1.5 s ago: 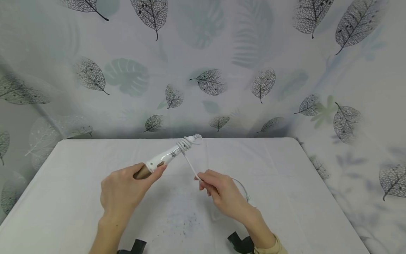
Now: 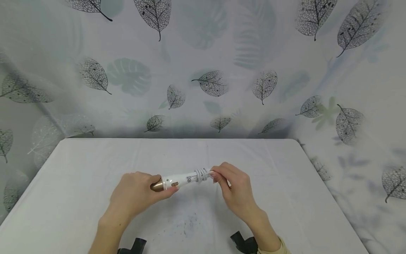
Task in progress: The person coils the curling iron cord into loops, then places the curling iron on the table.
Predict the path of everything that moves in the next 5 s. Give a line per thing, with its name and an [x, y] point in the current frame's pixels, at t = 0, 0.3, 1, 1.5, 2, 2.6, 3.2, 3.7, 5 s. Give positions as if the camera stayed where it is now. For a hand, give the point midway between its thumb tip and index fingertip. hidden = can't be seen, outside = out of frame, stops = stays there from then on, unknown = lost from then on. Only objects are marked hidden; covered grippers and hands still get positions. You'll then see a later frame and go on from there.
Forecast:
white and gold curling iron with cord: [176, 181] [179, 185] [179, 189] [184, 196] [188, 201] [184, 193] [178, 183] [177, 174] [164, 160]
left hand: [166, 193] [169, 196] [168, 199] [172, 204] [176, 209] [177, 201] [168, 193] [168, 186] [156, 178]
right hand: [211, 174] [215, 172] [215, 174] [217, 173] [217, 176] [216, 174] [210, 177] [208, 179] [202, 188]

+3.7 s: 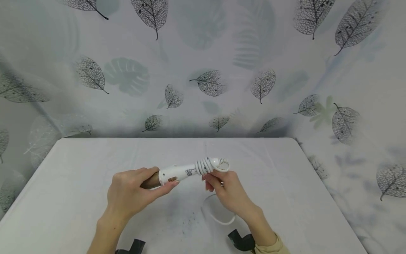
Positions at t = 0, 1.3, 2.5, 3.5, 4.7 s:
white and gold curling iron with cord: [173, 174] [161, 160] [154, 158] [165, 170] [185, 200]
left hand: [165, 186] [153, 178] [148, 176] [160, 183] [174, 208]
right hand: [206, 179] [199, 188] [203, 181] [205, 178] [211, 175]

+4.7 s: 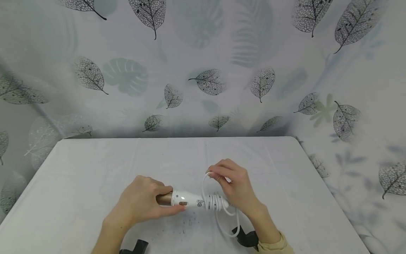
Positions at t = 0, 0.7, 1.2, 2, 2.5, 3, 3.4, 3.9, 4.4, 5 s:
white and gold curling iron with cord: [185, 200] [181, 198] [174, 180] [157, 159] [154, 156] [154, 155] [156, 157] [163, 165] [174, 179] [175, 186]
left hand: [173, 208] [170, 207] [166, 191] [156, 167] [152, 164] [153, 165] [154, 164] [162, 176] [166, 191] [166, 198]
right hand: [210, 175] [214, 171] [212, 170] [201, 180] [203, 174] [199, 181] [194, 187] [193, 188] [200, 180] [207, 174]

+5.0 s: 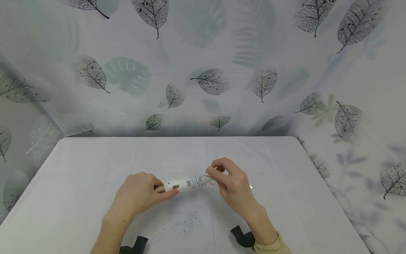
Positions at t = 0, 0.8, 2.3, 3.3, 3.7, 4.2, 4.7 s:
white and gold curling iron with cord: [177, 186] [187, 201] [186, 185] [171, 165] [165, 161] [161, 158] [155, 156]
left hand: [168, 197] [175, 208] [177, 195] [163, 182] [157, 178] [154, 175] [150, 174]

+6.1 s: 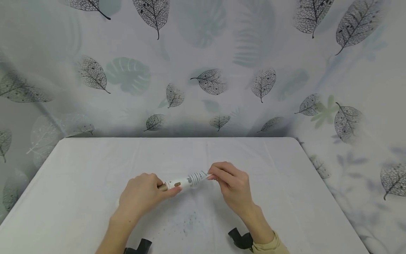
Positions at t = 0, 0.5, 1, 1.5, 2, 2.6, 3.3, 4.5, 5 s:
white and gold curling iron with cord: [177, 184] [184, 200] [186, 210] [189, 209] [186, 198] [183, 185] [174, 164] [162, 156] [170, 170]
left hand: [170, 196] [173, 207] [176, 218] [179, 219] [179, 207] [176, 195] [171, 178] [161, 172] [166, 185]
right hand: [209, 175] [205, 177] [207, 178] [212, 176] [211, 174] [212, 173] [213, 169] [212, 172] [217, 168]

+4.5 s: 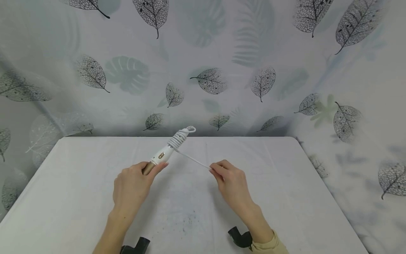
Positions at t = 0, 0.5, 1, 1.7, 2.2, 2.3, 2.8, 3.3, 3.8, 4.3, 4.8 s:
white and gold curling iron with cord: [162, 155] [171, 169] [187, 193] [187, 204] [195, 202] [194, 200] [196, 197] [195, 196] [193, 197] [188, 184] [181, 172]
left hand: [161, 171] [166, 184] [177, 206] [180, 215] [187, 214] [187, 213] [188, 209] [190, 208] [184, 210] [177, 197] [174, 187]
right hand: [212, 171] [217, 167] [212, 171] [215, 179] [210, 183] [209, 184] [205, 183] [205, 179] [213, 171] [211, 176] [207, 180]

